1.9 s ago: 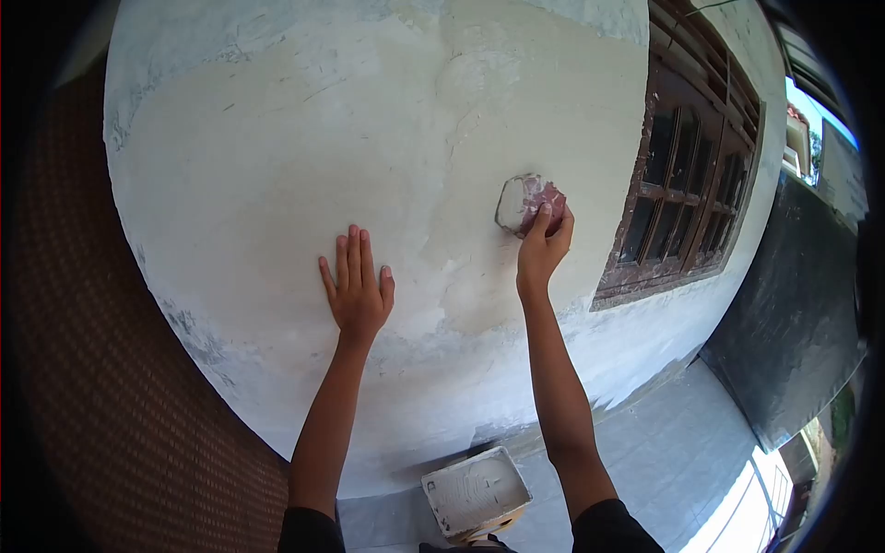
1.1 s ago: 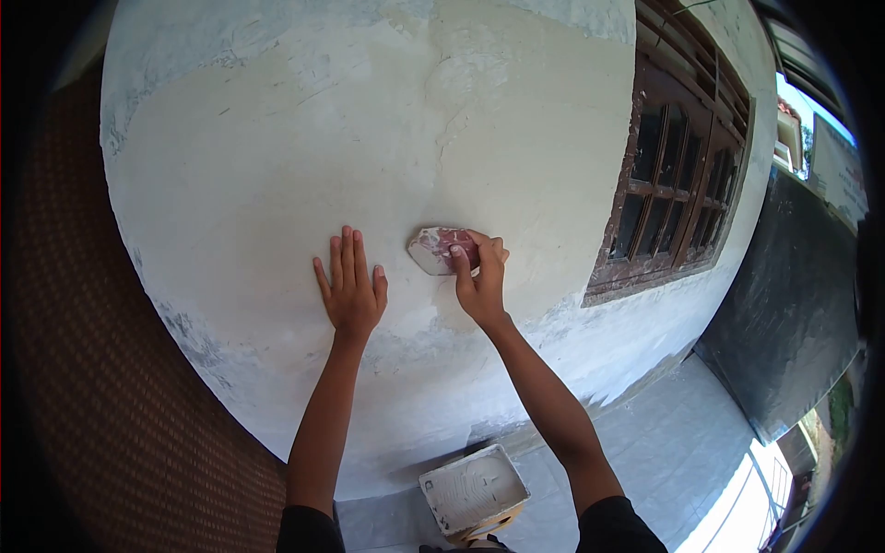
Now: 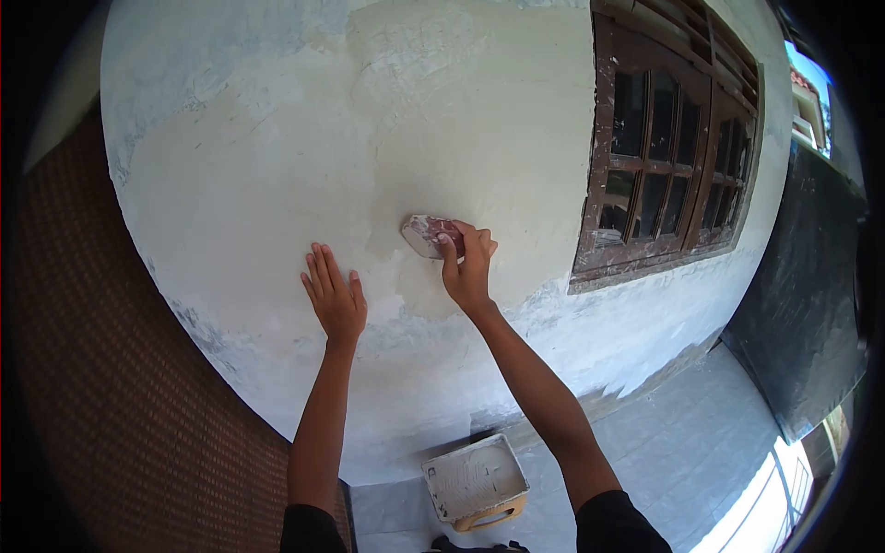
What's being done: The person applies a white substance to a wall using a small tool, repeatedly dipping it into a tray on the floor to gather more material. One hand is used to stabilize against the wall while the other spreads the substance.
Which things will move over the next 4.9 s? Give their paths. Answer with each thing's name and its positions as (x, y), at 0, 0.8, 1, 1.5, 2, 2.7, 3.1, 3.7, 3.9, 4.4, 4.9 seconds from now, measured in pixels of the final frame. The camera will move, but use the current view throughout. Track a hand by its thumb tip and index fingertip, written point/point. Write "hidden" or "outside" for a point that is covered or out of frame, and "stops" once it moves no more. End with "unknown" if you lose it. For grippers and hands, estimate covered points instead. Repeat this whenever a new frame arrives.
dark red putty scraper: (433, 236) (497, 371) (490, 416) (493, 480) (490, 492) (475, 499) (472, 499) (490, 490) (489, 480) (471, 422) (445, 288)
left hand: (350, 273)/(323, 247) (389, 418)/(372, 404) (403, 458)/(390, 448) (435, 515)/(423, 510) (440, 521)/(432, 518) unknown
right hand: (457, 234)/(464, 219) (508, 364)/(505, 359) (499, 412)/(496, 409) (500, 474)/(496, 468) (497, 488)/(490, 486) (475, 496)/(471, 495) (464, 496)/(465, 496) (487, 482)/(485, 486) (486, 473)/(483, 477) (482, 419)/(472, 415) (460, 302)/(452, 287)

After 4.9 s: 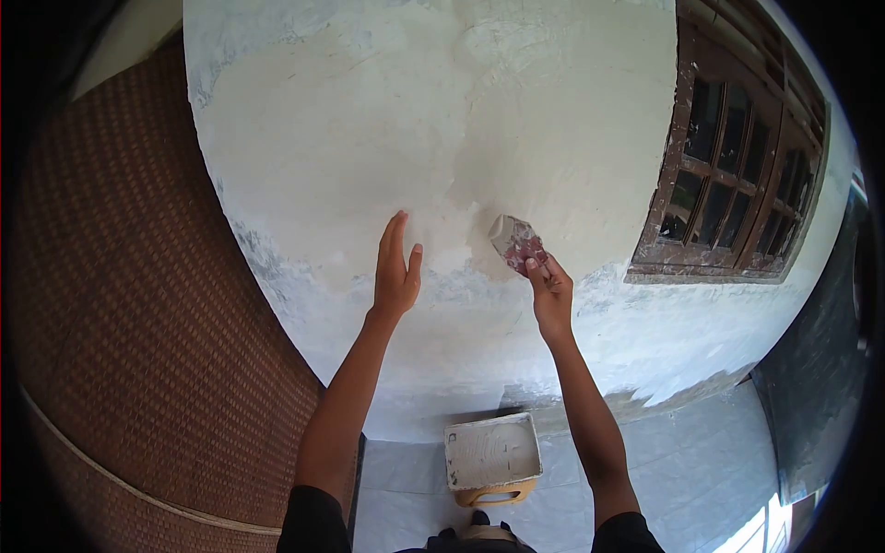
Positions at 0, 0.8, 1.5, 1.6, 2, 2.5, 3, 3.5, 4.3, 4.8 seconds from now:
dark red putty scraper: (517, 245) (468, 221) (444, 274) (442, 292) (445, 277) (551, 198) (496, 213) (483, 225) (510, 199) (540, 191)
left hand: (416, 245)/(405, 213) (412, 172)/(406, 135) unknown
right hand: (530, 260)/(524, 246) (472, 247)/(466, 227) (449, 293)/(445, 281) (443, 313)/(441, 299) (458, 290)/(455, 278) (548, 205)/(561, 198) (515, 217)/(526, 202) (501, 229)/(509, 212) (519, 204)/(534, 191) (545, 193)/(558, 185)

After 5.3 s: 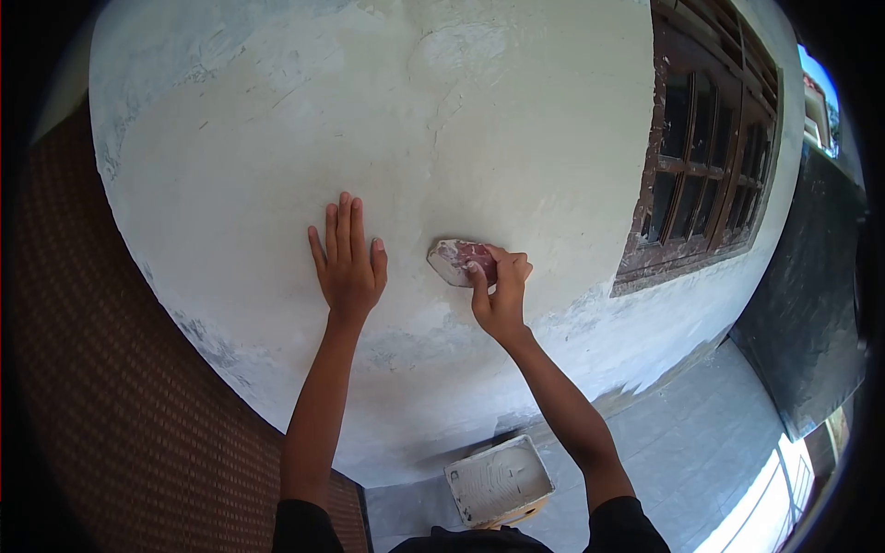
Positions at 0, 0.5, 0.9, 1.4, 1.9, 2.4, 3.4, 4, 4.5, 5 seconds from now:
dark red putty scraper: (463, 263) (511, 248) (483, 263) (528, 254) (560, 264) (498, 285) (467, 283) (567, 276) (571, 270) (555, 263)
right hand: (473, 269)/(483, 247) (521, 253)/(536, 239) (494, 268)/(505, 247) (538, 258)/(549, 248) (564, 269)/(570, 261) (510, 287)/(523, 272) (478, 286)/(490, 267) (580, 283)/(583, 279) (584, 278)/(587, 273) (565, 267)/(569, 260)

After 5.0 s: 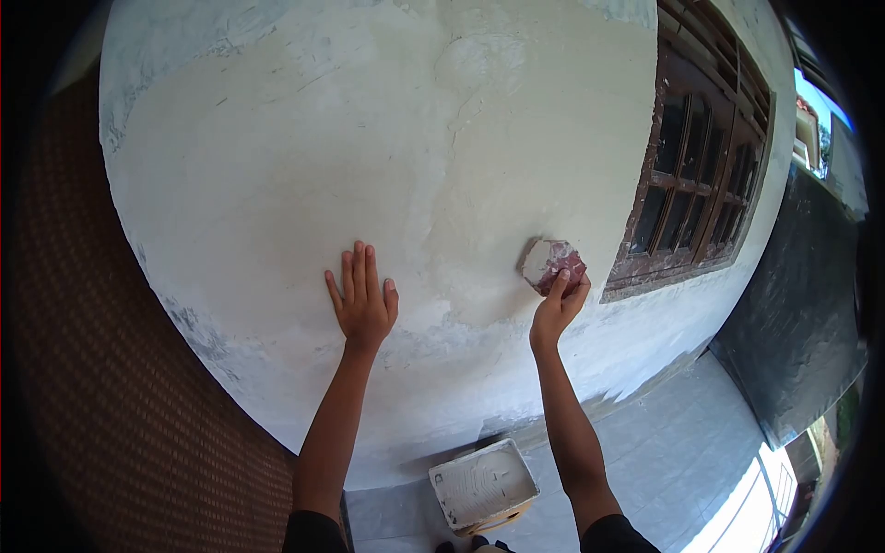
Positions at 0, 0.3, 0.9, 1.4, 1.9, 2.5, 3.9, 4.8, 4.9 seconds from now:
dark red putty scraper: (553, 267) (530, 248) (583, 139) (553, 118) (497, 164) (592, 176) (568, 314) (510, 483) (509, 484)
right hand: (563, 270)/(567, 264) (542, 252)/(548, 243) (601, 140)/(603, 141) (571, 116)/(571, 113) (519, 157)/(529, 143) (611, 180)/(608, 179) (582, 311)/(577, 304) (517, 480)/(512, 475) (517, 481)/(512, 476)

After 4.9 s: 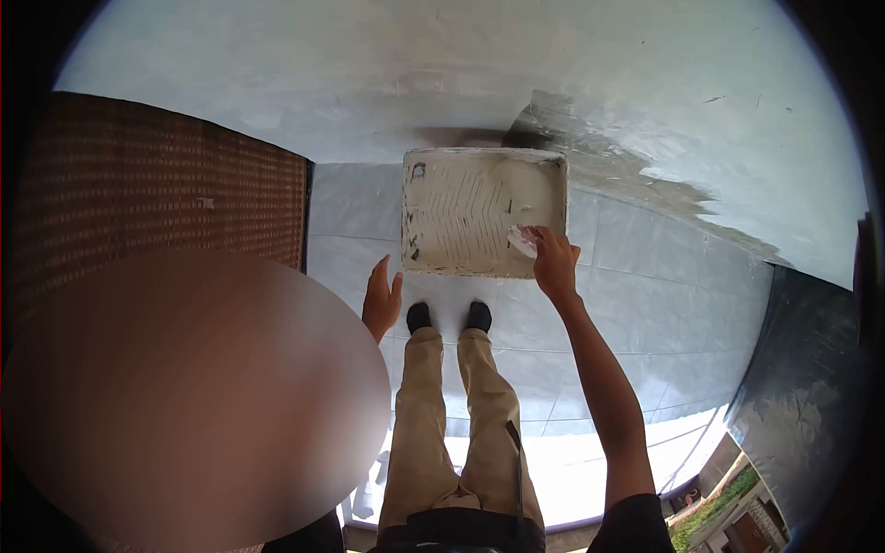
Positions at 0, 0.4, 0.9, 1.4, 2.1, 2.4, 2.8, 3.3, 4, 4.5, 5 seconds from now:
dark red putty scraper: (524, 241) (512, 255) (503, 262) (487, 255) (494, 256) (503, 255) (535, 256) (565, 185) hidden hidden hidden
right hand: (539, 243)/(536, 229) (528, 259)/(521, 249) (517, 257)/(508, 251) (493, 247)/(484, 241) (498, 242)/(485, 237) (498, 241)/(494, 236) (531, 240)/(524, 238) (581, 160)/(546, 139) unknown

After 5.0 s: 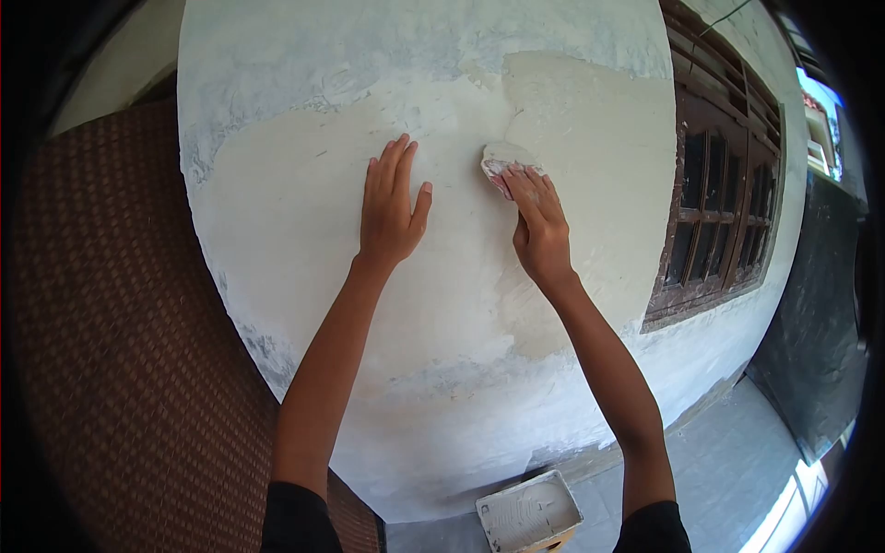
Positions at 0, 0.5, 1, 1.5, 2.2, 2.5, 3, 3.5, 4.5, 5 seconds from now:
dark red putty scraper: (510, 169) (496, 180) (494, 189) (495, 208) (509, 200) (514, 196) (561, 140) (559, 146) (574, 161) (550, 175)
right hand: (528, 205)/(509, 173) (508, 214)/(492, 183) (514, 216)/(494, 191) (511, 234)/(500, 225) (527, 207)/(522, 187) (528, 197)/(528, 176) (575, 138)/(577, 125) (574, 143)/(575, 131) (587, 160)/(592, 150) (565, 175)/(571, 156)

